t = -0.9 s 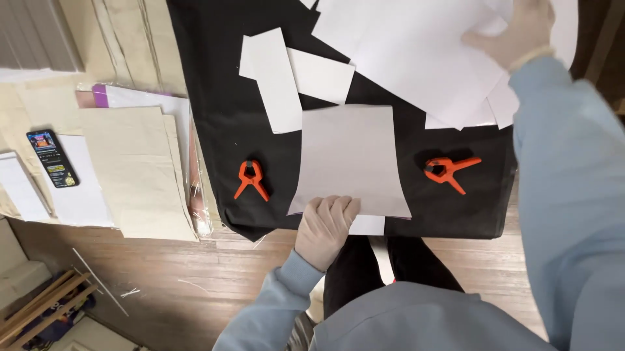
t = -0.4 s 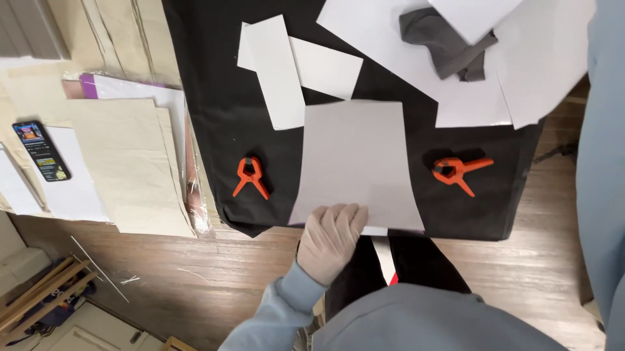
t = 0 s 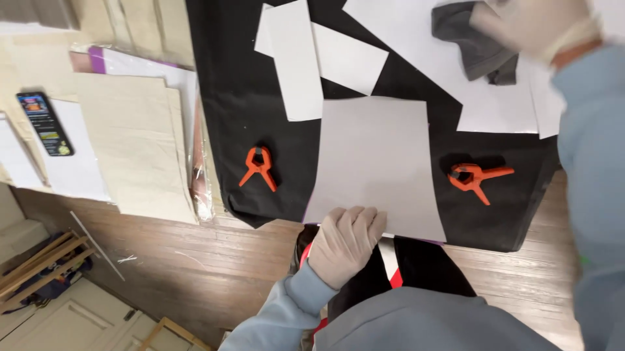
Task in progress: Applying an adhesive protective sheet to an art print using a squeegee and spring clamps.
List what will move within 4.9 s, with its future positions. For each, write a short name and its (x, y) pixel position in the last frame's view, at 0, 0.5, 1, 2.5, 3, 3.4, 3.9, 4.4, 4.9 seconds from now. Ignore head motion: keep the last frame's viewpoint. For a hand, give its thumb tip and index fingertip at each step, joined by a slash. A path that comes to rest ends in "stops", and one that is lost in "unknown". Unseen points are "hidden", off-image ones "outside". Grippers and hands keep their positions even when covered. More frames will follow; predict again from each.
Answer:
dark grey cloth: (475, 41) (454, 54) (531, 112) (323, 131) (333, 144) (347, 138) (367, 150) (374, 141) (366, 158)
white-backed adhesive protective sheet: (373, 164) (372, 165) (376, 169) (344, 178) (351, 179) (356, 174) (358, 174) (355, 182) (350, 179)
left hand: (365, 223)/(378, 203) (359, 226)/(375, 209) (358, 226)/(374, 209) (353, 236)/(355, 222) (355, 233)/(359, 219) (354, 233)/(362, 219) (354, 230)/(361, 221) (353, 232)/(358, 226) (352, 232)/(354, 228)

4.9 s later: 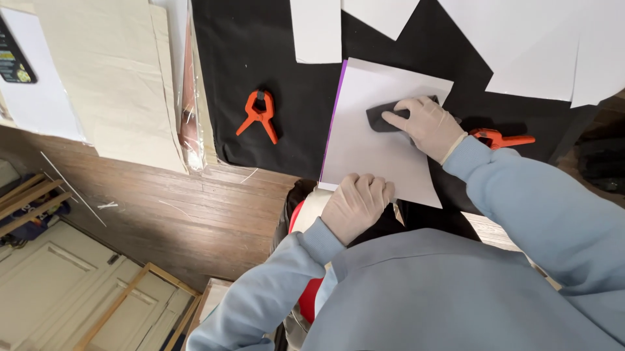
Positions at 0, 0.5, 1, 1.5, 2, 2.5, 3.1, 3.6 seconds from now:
dark grey cloth: (395, 114) (382, 79) (349, 100) (400, 87) (378, 119) (366, 89) (403, 84) (399, 134)
right hand: (409, 124)/(386, 115) (395, 102)/(372, 89) (366, 113)/(341, 97) (411, 104)/(390, 87) (395, 132)/(369, 119) (378, 101)/(359, 89) (410, 108)/(392, 96) (413, 146)/(392, 137)

